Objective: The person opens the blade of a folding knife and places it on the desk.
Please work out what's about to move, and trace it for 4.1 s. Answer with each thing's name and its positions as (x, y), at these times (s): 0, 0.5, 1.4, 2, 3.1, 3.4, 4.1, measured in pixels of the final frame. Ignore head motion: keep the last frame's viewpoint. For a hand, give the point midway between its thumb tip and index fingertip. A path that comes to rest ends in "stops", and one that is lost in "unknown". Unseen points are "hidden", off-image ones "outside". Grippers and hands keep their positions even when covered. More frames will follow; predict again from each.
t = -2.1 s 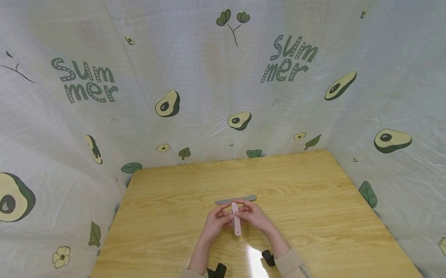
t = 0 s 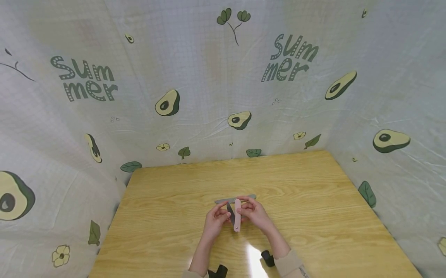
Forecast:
left hand: (230, 210) (229, 209) (227, 208) (225, 208) (223, 208) stops
right hand: (238, 206) (240, 206) (244, 204) (247, 203) (253, 205) (254, 205) (258, 204)

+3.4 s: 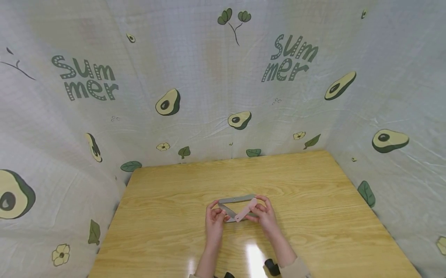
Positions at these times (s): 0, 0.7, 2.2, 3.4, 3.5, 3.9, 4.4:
pink-handled folding knife: (240, 216) (240, 214) (240, 210) (239, 219) (239, 221) (240, 229) (240, 231)
left hand: (222, 209) (221, 210) (221, 215) (218, 227) (218, 228) (220, 236) (220, 238)
right hand: (254, 205) (258, 204) (262, 209) (263, 221) (264, 224) (264, 232) (266, 232)

